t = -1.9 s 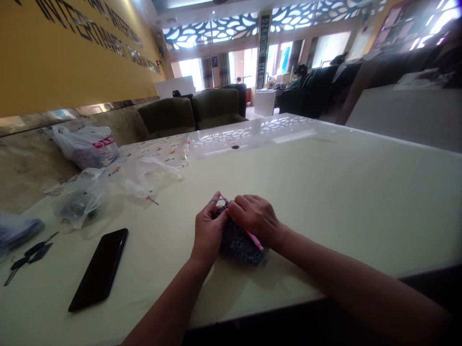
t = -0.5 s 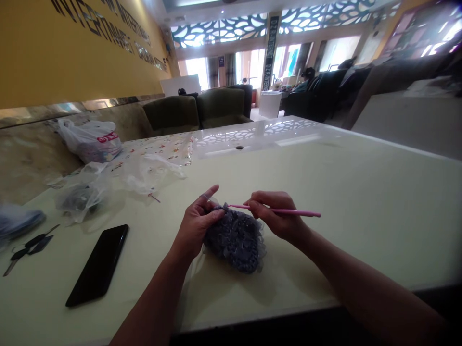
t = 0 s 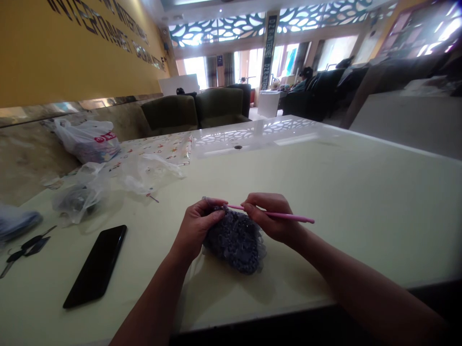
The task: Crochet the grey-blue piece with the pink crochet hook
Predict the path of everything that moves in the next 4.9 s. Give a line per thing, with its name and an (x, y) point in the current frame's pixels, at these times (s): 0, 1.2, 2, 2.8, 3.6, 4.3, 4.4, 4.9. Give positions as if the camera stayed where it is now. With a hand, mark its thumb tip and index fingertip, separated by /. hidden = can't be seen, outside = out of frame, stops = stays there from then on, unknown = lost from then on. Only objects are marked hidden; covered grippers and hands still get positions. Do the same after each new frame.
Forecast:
pink crochet hook: (270, 213) (266, 212) (255, 211) (256, 213) (259, 216) (259, 225) (258, 225) (263, 214)
grey-blue crochet piece: (234, 240) (239, 242) (238, 240) (239, 242) (237, 250) (238, 246) stops
left hand: (227, 212)/(226, 204) (230, 214)/(222, 186) (229, 211)/(203, 178) (231, 216)/(205, 177) (232, 222)/(204, 177) (226, 216)/(211, 179) stops
right hand: (246, 207)/(252, 220) (244, 210)/(248, 223) (237, 208)/(238, 216) (237, 209)/(231, 213) (240, 218)/(235, 226) (236, 218)/(234, 225) (235, 217)/(232, 224) (241, 213)/(234, 223)

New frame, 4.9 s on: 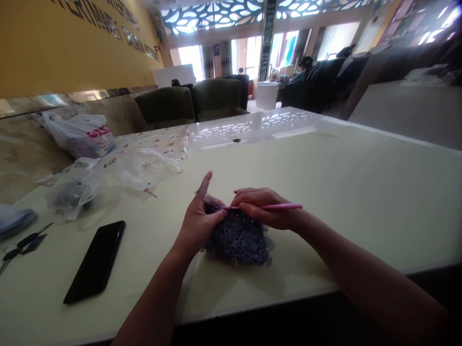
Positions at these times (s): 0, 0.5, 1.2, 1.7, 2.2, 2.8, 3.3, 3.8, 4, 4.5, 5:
pink crochet hook: (263, 207) (249, 227) (259, 225) (272, 212) (260, 206) (264, 204) (255, 223) (253, 232) (260, 235) (276, 213) (264, 199)
grey-blue crochet piece: (239, 237) (237, 237) (242, 262) (235, 252) (241, 237) (240, 237) (241, 237) (239, 244) (244, 256) (239, 255) (241, 249)
left hand: (230, 209)/(208, 173) (228, 207)/(207, 175) (233, 221)/(220, 187) (228, 217)/(211, 180) (233, 209)/(216, 179) (230, 208)/(201, 173) (228, 206)/(205, 172) (232, 215)/(211, 184) (233, 223)/(221, 187) (230, 220)/(214, 181) (233, 218)/(221, 180)
right hand: (241, 206)/(234, 216) (230, 210)/(237, 218) (235, 226)/(237, 224) (245, 214)/(246, 220) (237, 202)/(240, 210) (244, 201)/(245, 213) (233, 208)/(243, 217) (233, 219)/(237, 222) (236, 228)/(240, 228) (246, 216)/(255, 225) (242, 202)/(247, 214)

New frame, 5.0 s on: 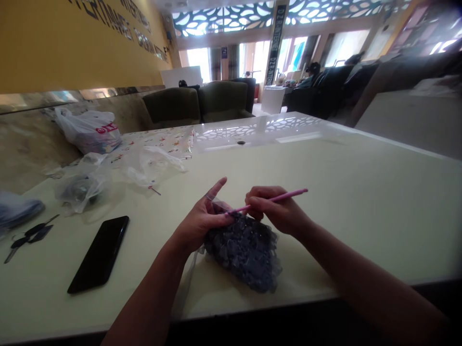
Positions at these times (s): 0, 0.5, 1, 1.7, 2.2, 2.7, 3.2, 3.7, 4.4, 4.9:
pink crochet hook: (267, 202) (265, 203) (256, 222) (268, 219) (277, 211) (259, 223) (268, 225) (274, 202) (273, 206) (279, 191)
grey-blue crochet piece: (243, 250) (245, 238) (245, 244) (240, 243) (243, 241) (243, 250) (244, 252) (240, 246) (249, 234) (254, 224)
left hand: (236, 218)/(225, 180) (232, 203)/(220, 179) (240, 210)/(218, 179) (231, 210)/(216, 176) (232, 208)/(216, 176) (241, 214)/(214, 175) (236, 214)/(232, 185) (231, 212)/(232, 186) (224, 203)/(229, 192) (213, 198)/(215, 206)
right hand: (245, 203)/(250, 215) (244, 198)/(246, 208) (234, 210)/(243, 217) (243, 213)/(244, 217) (252, 206)/(252, 217) (235, 215)/(241, 221) (246, 220)/(245, 221) (252, 201)/(254, 216) (251, 196)/(249, 204) (258, 182)/(257, 194)

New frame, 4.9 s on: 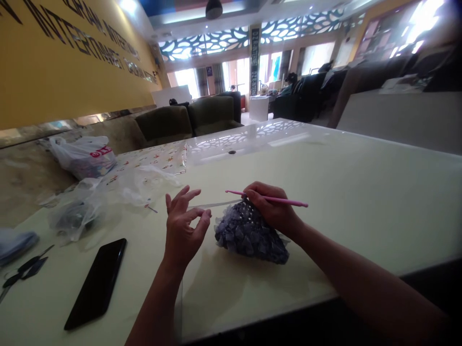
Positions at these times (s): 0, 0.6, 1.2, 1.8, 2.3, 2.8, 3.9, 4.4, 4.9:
pink crochet hook: (267, 198) (278, 181) (304, 164) (289, 175) (265, 195) (275, 186) (265, 197) (262, 199) (262, 200)
grey-blue crochet piece: (248, 233) (261, 207) (278, 192) (264, 200) (250, 227) (256, 213) (247, 230) stops
left hand: (207, 212)/(210, 219) (187, 203)/(189, 202) (190, 209)/(189, 207) (238, 209)/(222, 183) (197, 199)/(201, 181) (202, 198)/(203, 187) (206, 204)/(211, 181) (213, 204)/(217, 185) (186, 197)/(185, 185)
right hand: (247, 192)/(248, 203) (263, 172)/(265, 183) (285, 155)/(286, 169) (271, 164)/(271, 178) (247, 187)/(249, 200) (257, 178)/(260, 190) (245, 191)/(246, 202) stops

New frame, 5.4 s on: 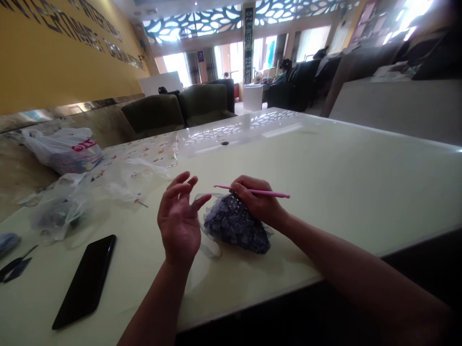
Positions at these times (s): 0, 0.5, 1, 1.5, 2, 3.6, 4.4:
pink crochet hook: (252, 191) (252, 191) (249, 204) (254, 199) (256, 197) (257, 194) (249, 210)
left hand: (185, 199)/(189, 186) (211, 199)/(215, 200) (217, 197)/(223, 192) (213, 199)/(218, 198) (208, 195)/(212, 190) (210, 198)/(214, 197) unknown
right hand: (233, 186)/(235, 197) (234, 184)/(236, 197) (230, 198)/(231, 208) (235, 189)/(236, 199) (237, 187)/(238, 196) (240, 183)/(241, 193) (229, 203)/(228, 208)

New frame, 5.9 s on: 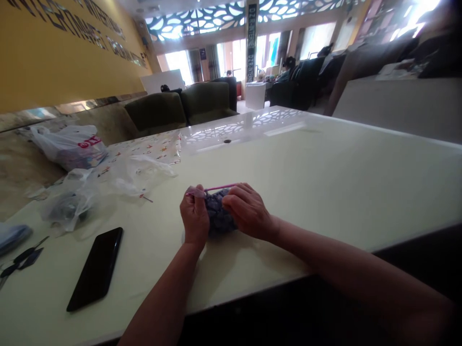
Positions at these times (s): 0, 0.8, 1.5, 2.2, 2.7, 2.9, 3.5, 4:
pink crochet hook: (216, 188) (215, 190) (243, 203) (251, 201) stops
grey-blue crochet piece: (220, 212) (220, 215) (233, 231) stops
left hand: (199, 186)/(202, 201) (201, 185)/(203, 201) (216, 188)/(219, 207) (232, 207)/(213, 168) (218, 196)/(208, 168) (212, 189)/(201, 170) (220, 195)/(201, 169) (226, 200)/(210, 171)
right hand: (226, 202)/(225, 210) (226, 206)/(226, 216) (229, 203)/(227, 204) (236, 197)/(231, 199) (234, 195)/(231, 198) (231, 198)/(229, 201) (230, 198)/(226, 199) (231, 197)/(226, 198)

